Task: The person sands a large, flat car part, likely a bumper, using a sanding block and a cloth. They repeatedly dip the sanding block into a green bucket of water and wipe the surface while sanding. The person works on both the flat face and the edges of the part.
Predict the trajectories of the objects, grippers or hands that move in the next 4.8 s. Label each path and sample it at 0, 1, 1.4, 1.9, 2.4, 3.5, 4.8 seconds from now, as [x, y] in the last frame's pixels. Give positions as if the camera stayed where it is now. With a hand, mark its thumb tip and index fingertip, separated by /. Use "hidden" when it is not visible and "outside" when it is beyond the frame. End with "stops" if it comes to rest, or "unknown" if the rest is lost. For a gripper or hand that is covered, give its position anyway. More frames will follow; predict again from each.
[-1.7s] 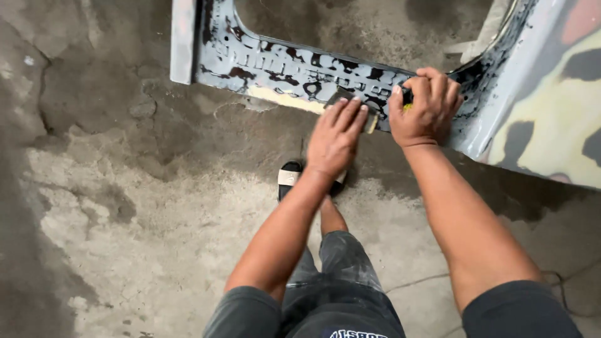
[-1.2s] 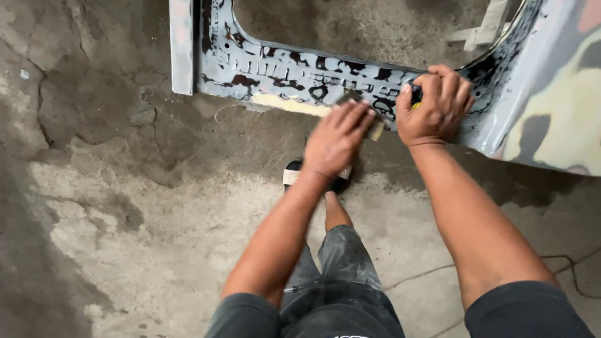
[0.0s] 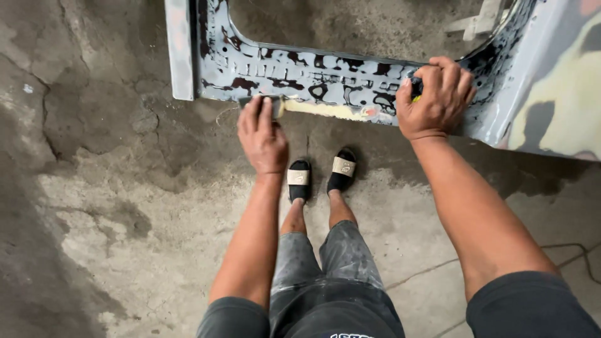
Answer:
black sanding block: [263, 107] [280, 97] [286, 100] [300, 101] [297, 99] [277, 94] [310, 78]
left hand: [279, 118]/[280, 102] [293, 112]/[294, 90] [305, 111]/[308, 96] [305, 112]/[310, 98] [315, 113]/[317, 91] [289, 108]/[292, 90] [301, 92]/[312, 68]

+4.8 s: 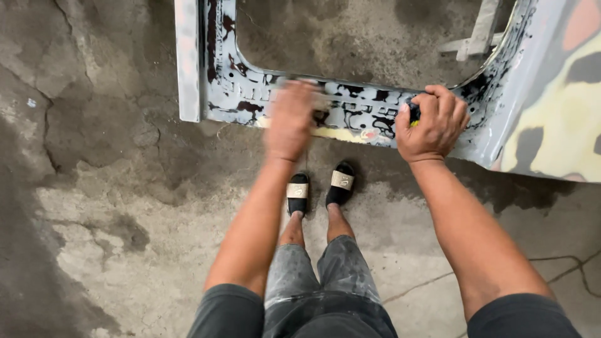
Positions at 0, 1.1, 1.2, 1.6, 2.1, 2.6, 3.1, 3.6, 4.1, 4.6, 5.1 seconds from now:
black sanding block: [304, 94] [266, 118] [321, 125] [243, 121] [266, 127] [405, 132] [435, 128] [505, 153] [530, 155] [547, 127] [570, 82]
dark blue and yellow cloth: [415, 114] [410, 110] [407, 113] [409, 114] [407, 116] [507, 116] outside outside outside outside outside
left hand: [296, 108]/[306, 85] [284, 132]/[284, 115] [325, 143]/[328, 123] [264, 129]/[262, 112] [282, 143]/[284, 123] [406, 150]/[416, 129] [437, 141]/[445, 126] [507, 168]/[519, 148] [527, 175]/[547, 152] [553, 168]/[557, 130] [571, 129]/[581, 81]
right hand: [406, 108]/[415, 105] [403, 107]/[410, 103] [402, 108]/[409, 103] [402, 110]/[410, 105] [400, 109]/[409, 103] [470, 121]/[477, 113] outside outside [600, 114]/outside outside outside

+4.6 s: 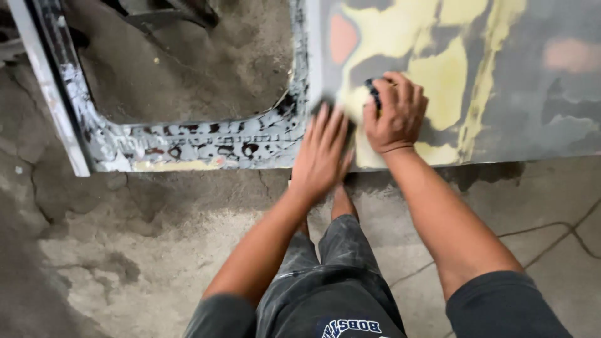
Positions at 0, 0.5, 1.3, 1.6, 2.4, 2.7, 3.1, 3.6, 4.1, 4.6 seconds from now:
black sanding block: [332, 118] [334, 75] [348, 136] [346, 77] [342, 149] [356, 39] [351, 81] [381, 120] [390, 157] [375, 166]
dark blue and yellow cloth: [376, 95] [378, 92] [457, 47] [459, 53] [466, 51] [459, 58] [462, 60] stops
left hand: [352, 154]/[342, 119] [356, 115]/[343, 73] [369, 165]/[359, 128] [371, 116]/[357, 71] [366, 176]/[352, 140] [386, 83]/[366, 39] [378, 117]/[362, 75] [389, 154]/[390, 112] [397, 193]/[397, 149] [387, 199]/[383, 159]
right hand: [368, 100]/[375, 83] [372, 99]/[376, 84] [443, 70]/[461, 50] [439, 77]/[459, 52] [445, 78]/[464, 58] [443, 81]/[463, 60] [442, 82]/[462, 60] [443, 83]/[464, 62] stops

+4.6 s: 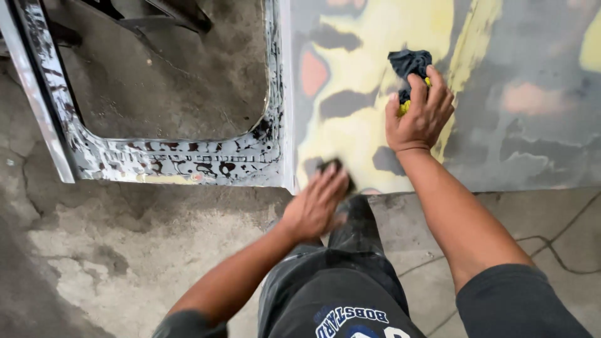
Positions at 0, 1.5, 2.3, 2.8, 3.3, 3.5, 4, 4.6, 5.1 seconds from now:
black sanding block: [335, 177] [288, 188] [296, 192] [301, 183] [293, 157] [389, 137] [349, 90] [425, 71] [397, 32]
dark blue and yellow cloth: [410, 75] [266, 11] [351, 165] [467, 175] [510, 123] [496, 103] [499, 96] [515, 63] [513, 60]
left hand: [347, 210]/[343, 171] [314, 212]/[296, 184] [316, 216]/[306, 190] [334, 202]/[315, 175] [332, 173]/[306, 148] [408, 168]/[390, 133] [388, 111]/[353, 83] [440, 108]/[419, 70] [439, 64]/[406, 28]
right hand: [394, 96]/[411, 77] [259, 25]/outside [340, 198]/[337, 174] [459, 178]/[486, 164] [505, 132]/[523, 110] [497, 107]/[515, 84] [500, 100]/[514, 76] [515, 61]/[533, 38] [508, 63]/[533, 38]

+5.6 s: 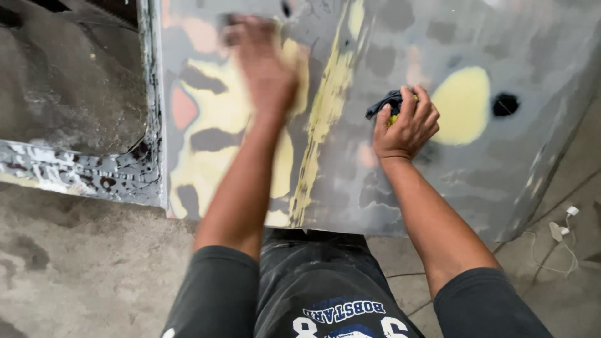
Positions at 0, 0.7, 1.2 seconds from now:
black sanding block: [248, 30] [347, 47] [265, 75]
left hand: [305, 55]/[267, 24] [356, 90]/[350, 50] [288, 106]/[276, 76]

